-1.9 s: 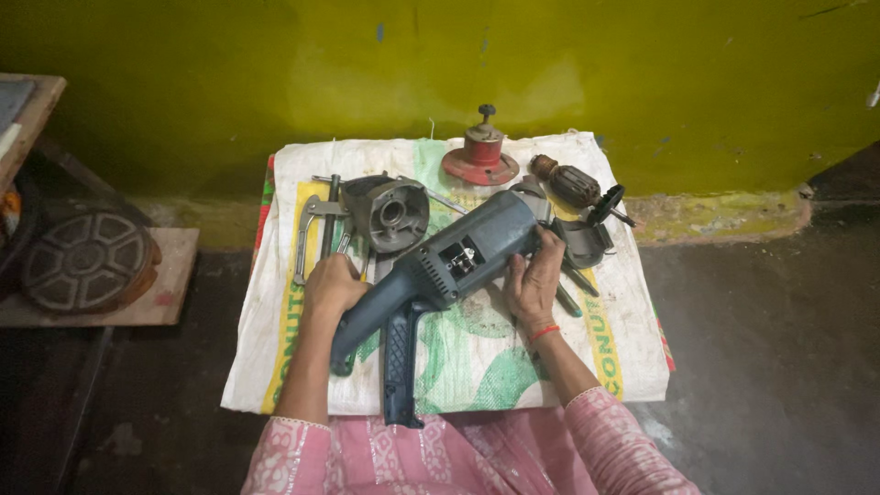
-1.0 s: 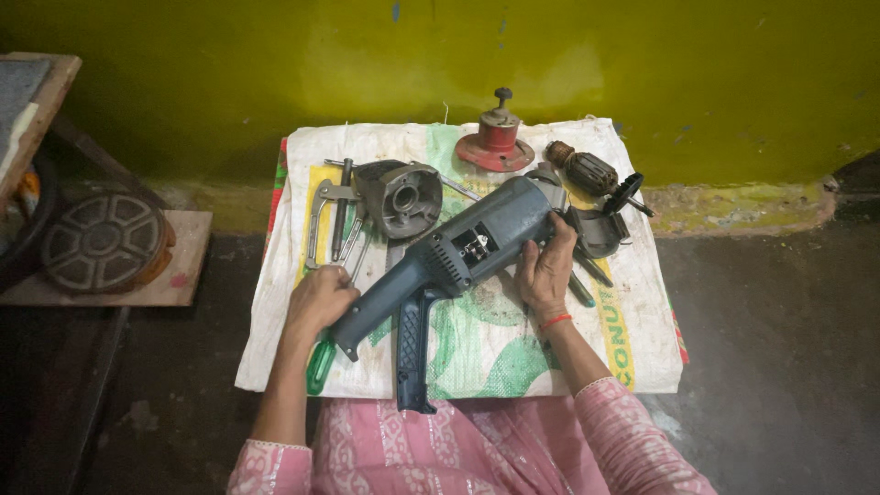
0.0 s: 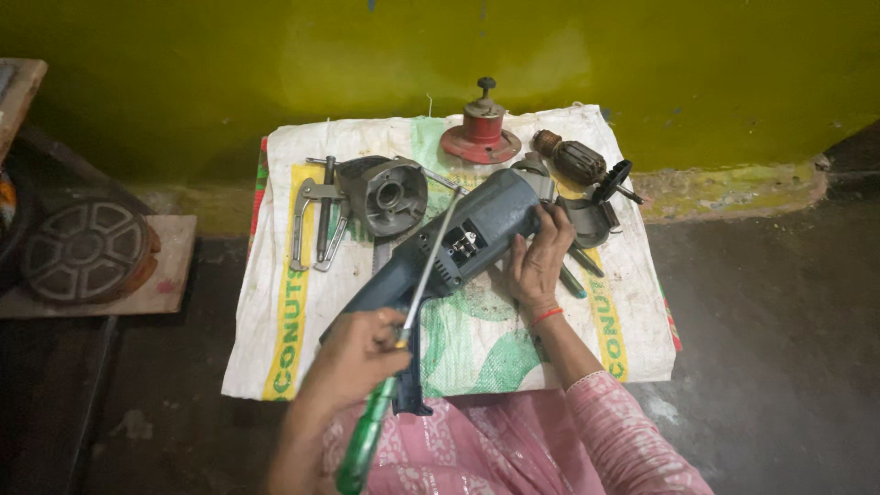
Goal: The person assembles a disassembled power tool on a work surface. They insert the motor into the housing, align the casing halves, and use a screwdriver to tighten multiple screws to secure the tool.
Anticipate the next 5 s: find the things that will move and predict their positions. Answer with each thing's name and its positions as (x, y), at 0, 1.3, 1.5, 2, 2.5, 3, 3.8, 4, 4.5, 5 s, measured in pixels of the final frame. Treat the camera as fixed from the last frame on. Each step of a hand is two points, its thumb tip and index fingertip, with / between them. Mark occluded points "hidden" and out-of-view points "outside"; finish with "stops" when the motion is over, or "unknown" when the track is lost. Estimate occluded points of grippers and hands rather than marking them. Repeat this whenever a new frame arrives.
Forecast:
long green-handled screwdriver: (404, 334) (612, 95) (568, 101) (528, 96) (538, 97) (544, 92) (546, 93) (545, 99) (561, 99) (553, 89)
left hand: (403, 355)/(401, 335) (463, 230)/(474, 207) (467, 236)/(474, 216) (491, 236)/(488, 221) (491, 232)/(490, 212) (487, 232)/(490, 216) (489, 233)/(490, 216) (490, 233)/(489, 213) (479, 235)/(477, 224) (476, 237)/(477, 224)
right hand: (518, 234)/(541, 205) (513, 188)/(513, 192) (499, 198)/(505, 203) (485, 197)/(494, 196) (489, 196)/(484, 184) (489, 194)/(492, 189) (490, 195)/(487, 182) (490, 198)/(487, 186) (510, 180)/(490, 203) (521, 186)/(501, 208)

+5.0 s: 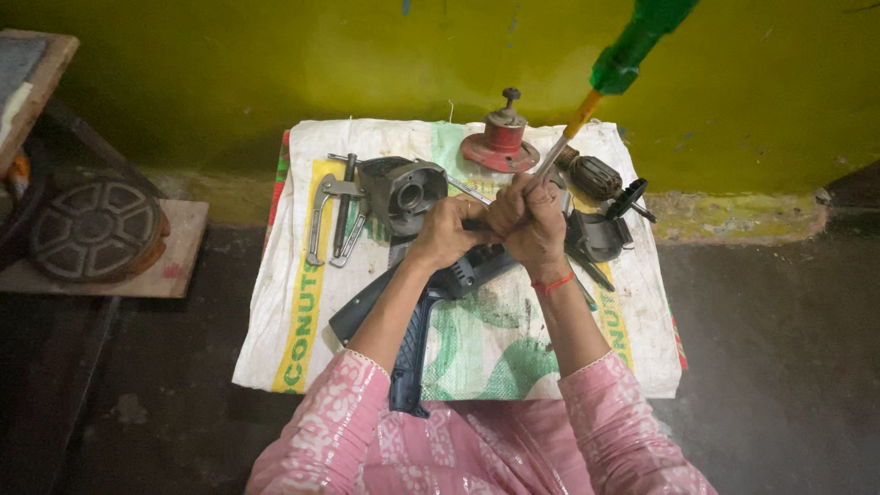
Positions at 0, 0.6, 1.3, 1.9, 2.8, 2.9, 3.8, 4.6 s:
long green-handled screwdriver: (583, 100) (589, 111) (584, 112) (592, 101) (591, 104) (594, 104) (629, 117) (627, 117)
right hand: (546, 193)/(522, 214) (548, 182)/(517, 188) (568, 164)/(536, 195) (569, 156)/(536, 190) (569, 152)/(534, 174) (569, 154)/(533, 175) (597, 165)/(553, 189) (590, 164)/(554, 189)

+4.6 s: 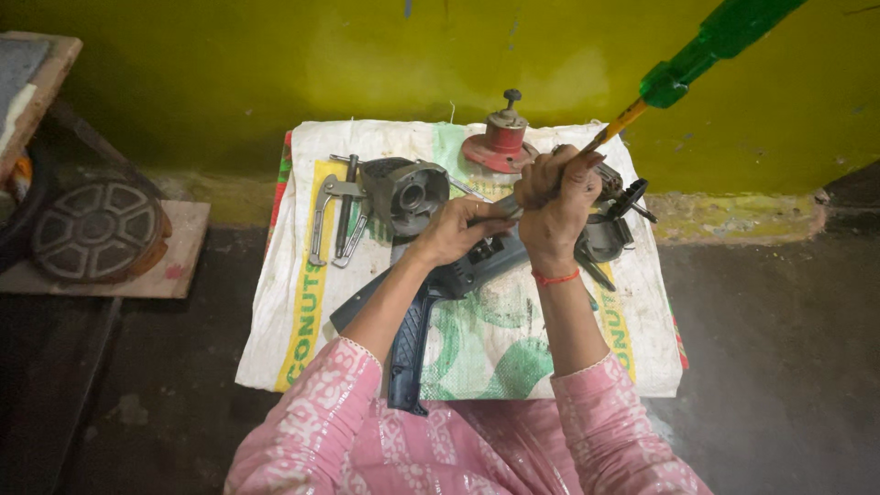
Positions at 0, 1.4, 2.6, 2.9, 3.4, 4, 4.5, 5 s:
long green-handled screwdriver: (631, 113) (603, 98) (374, 88) (353, 180) stops
dark blue power tool housing: (452, 264) (457, 267) (452, 256) (451, 255) (448, 254) (446, 252) (406, 235) (434, 254)
left hand: (504, 227)/(511, 219) (515, 230)/(514, 219) (350, 223)/(353, 223) (337, 266)/(336, 267) (390, 266)/(351, 251) (414, 303)/(382, 277) (385, 299)/(374, 273) (388, 312)/(376, 282)
right hand: (595, 159)/(558, 185) (588, 147)/(554, 188) (522, 244)/(534, 203) (522, 243)/(533, 203) (540, 236)/(559, 200) (554, 228)/(571, 202) (553, 220)/(561, 204) (567, 224)/(576, 201)

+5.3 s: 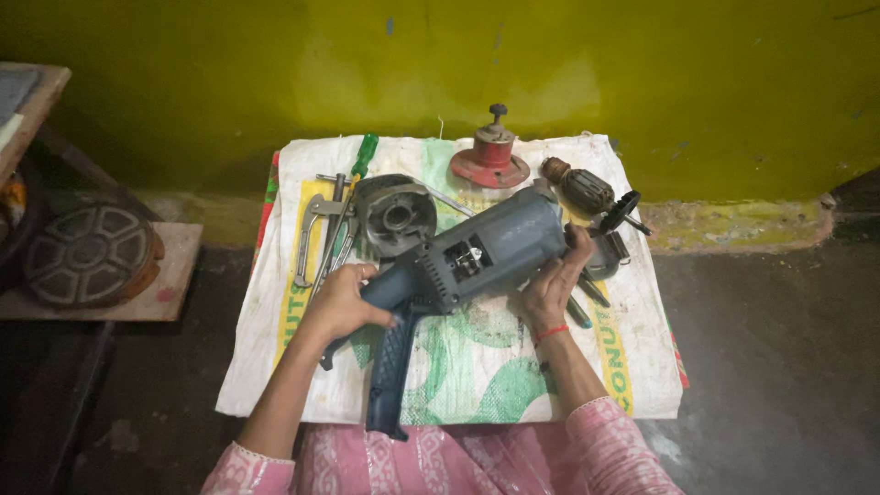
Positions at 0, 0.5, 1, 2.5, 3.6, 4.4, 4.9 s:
dark blue power tool housing: (435, 274) (431, 277) (429, 279) (435, 280) (432, 292) stops
grey metal gear case: (395, 216) (395, 216) (391, 223) (409, 201) stops
flat dark metal blade: (383, 274) (383, 274) (383, 274) (384, 254) (513, 219) (492, 225) (505, 220)
left hand: (392, 325)/(382, 284) (388, 250)/(371, 248) (378, 238)/(379, 227) (379, 274)/(367, 249) (490, 303)/(440, 225) (485, 300)/(444, 239) (482, 299)/(444, 240)
right hand: (558, 252)/(574, 224) (551, 249)/(567, 222) (549, 247)/(561, 222) (548, 243)/(549, 225) (535, 189)/(528, 183) (526, 201)/(513, 189) (522, 200)/(525, 185)

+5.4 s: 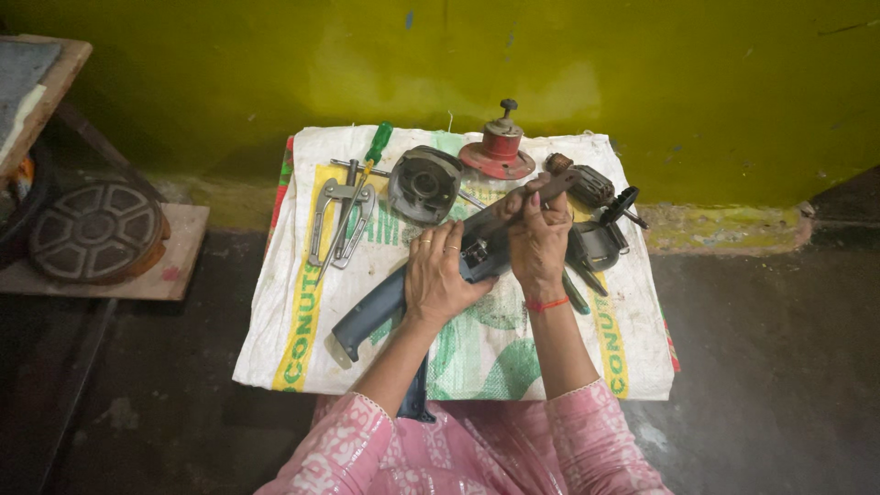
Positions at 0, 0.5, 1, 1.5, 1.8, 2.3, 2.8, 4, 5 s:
right hand: (533, 197)/(532, 189) (532, 201)/(528, 196) (546, 191)/(519, 201) (541, 182)/(515, 198) (548, 176)/(517, 202) (565, 176)/(533, 181) (572, 196)/(541, 192) (543, 192)/(519, 201) (538, 185)/(512, 203)

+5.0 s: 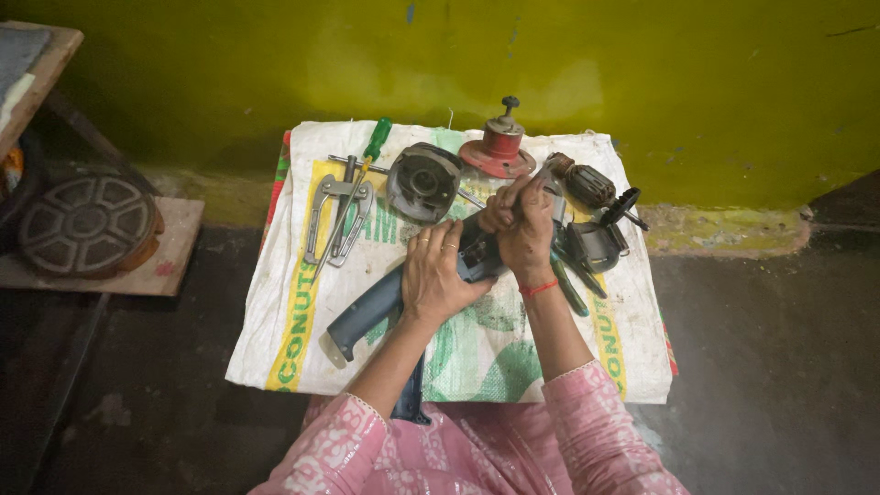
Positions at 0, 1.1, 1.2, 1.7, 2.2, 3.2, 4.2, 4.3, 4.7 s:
flat dark metal blade: (520, 198) (509, 179) (518, 181) (520, 205) (521, 210) (523, 206) stops
right hand: (539, 185)/(512, 203) (541, 159)/(514, 199) (550, 158)/(518, 198) (555, 194)/(536, 191) (568, 199)/(538, 205) (563, 192)/(532, 205) (561, 193)/(522, 208) stops

